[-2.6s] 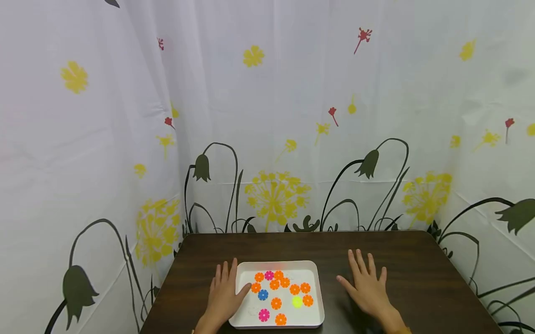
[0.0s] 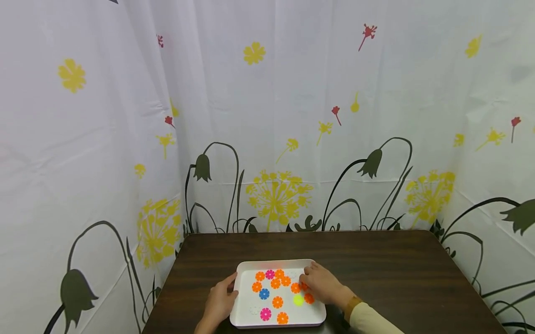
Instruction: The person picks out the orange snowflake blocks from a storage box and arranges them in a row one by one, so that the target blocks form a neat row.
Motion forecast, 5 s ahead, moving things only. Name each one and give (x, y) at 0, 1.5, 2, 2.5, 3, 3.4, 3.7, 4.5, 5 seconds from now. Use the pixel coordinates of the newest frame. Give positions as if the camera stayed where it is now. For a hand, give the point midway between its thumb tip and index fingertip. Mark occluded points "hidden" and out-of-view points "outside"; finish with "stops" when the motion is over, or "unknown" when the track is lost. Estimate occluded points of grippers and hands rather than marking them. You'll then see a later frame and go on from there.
orange snowflake block: (304, 287) (321, 271) (336, 274) (340, 276) (339, 277) (339, 278) (339, 279) hidden hidden
right hand: (293, 287) (308, 270) (324, 273) (326, 274) (324, 277) (325, 277) (325, 277) (310, 270) (294, 279)

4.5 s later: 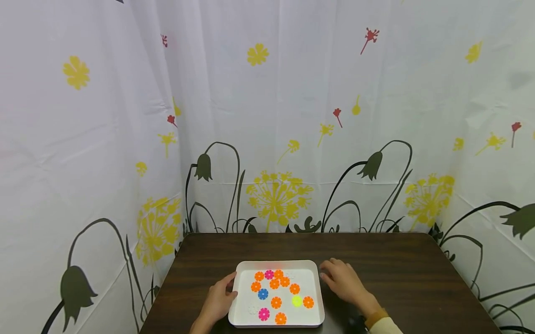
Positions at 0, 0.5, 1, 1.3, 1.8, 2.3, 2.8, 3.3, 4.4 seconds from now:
orange snowflake block: (308, 302) (308, 302) (308, 302) (308, 302) (307, 301) (307, 300) (306, 302) (309, 282) (348, 273)
right hand: (309, 271) (293, 280) (292, 295) (295, 300) (296, 300) (295, 300) (294, 300) (297, 283) (334, 273)

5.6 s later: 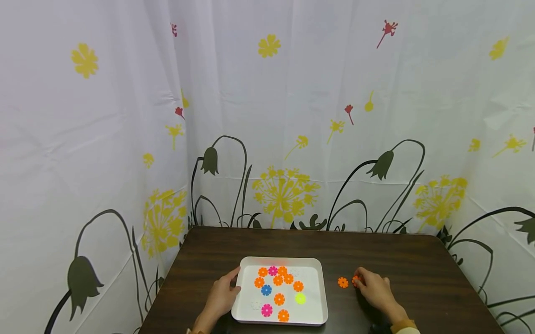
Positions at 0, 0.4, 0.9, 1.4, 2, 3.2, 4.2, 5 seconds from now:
orange snowflake block: (298, 286) (298, 286) (298, 286) (298, 286) (298, 286) (298, 286) (298, 283) (299, 275)
right hand: (342, 277) (342, 277) (342, 269) (318, 266) (295, 267) (282, 280) (285, 285) (284, 276)

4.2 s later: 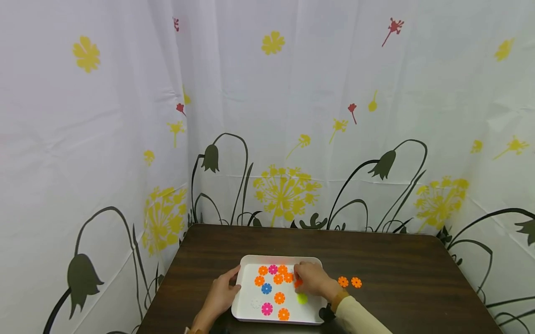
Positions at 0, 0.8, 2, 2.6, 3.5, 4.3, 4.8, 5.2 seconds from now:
orange snowflake block: (298, 282) (299, 274) (333, 261) (352, 267) (365, 273) (372, 276) (370, 281) (370, 281)
right hand: (285, 283) (285, 275) (318, 260) (337, 266) (350, 270) (357, 274) (356, 278) (355, 278)

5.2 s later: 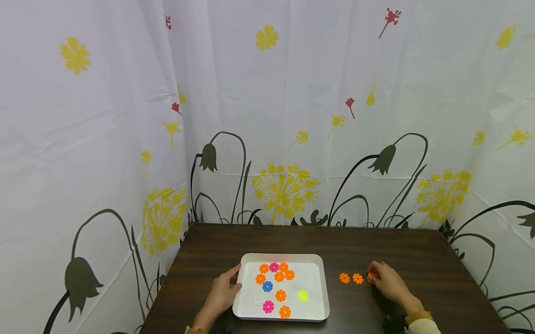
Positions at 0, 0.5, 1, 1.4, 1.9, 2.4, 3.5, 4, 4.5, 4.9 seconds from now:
right hand: (356, 274) (354, 267) (334, 254) (311, 254) (287, 258) (274, 263) (275, 275) (278, 276) (276, 275) (276, 270)

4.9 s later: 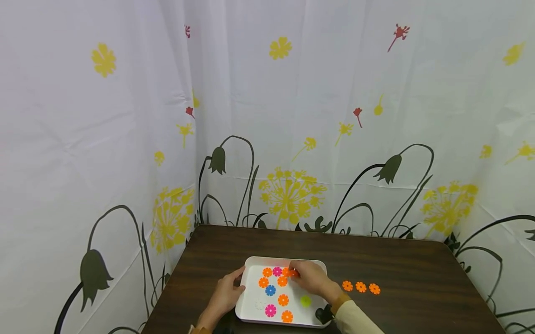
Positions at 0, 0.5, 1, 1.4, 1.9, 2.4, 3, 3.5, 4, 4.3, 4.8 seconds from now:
orange snowflake block: (293, 273) (299, 267) (310, 264) (319, 264) (336, 267) (348, 270) (356, 270) (367, 273) (380, 277) (385, 282) (389, 285)
right hand: (279, 275) (285, 267) (297, 263) (306, 262) (321, 266) (332, 268) (341, 268) (352, 271) (364, 274) (370, 278) (372, 281)

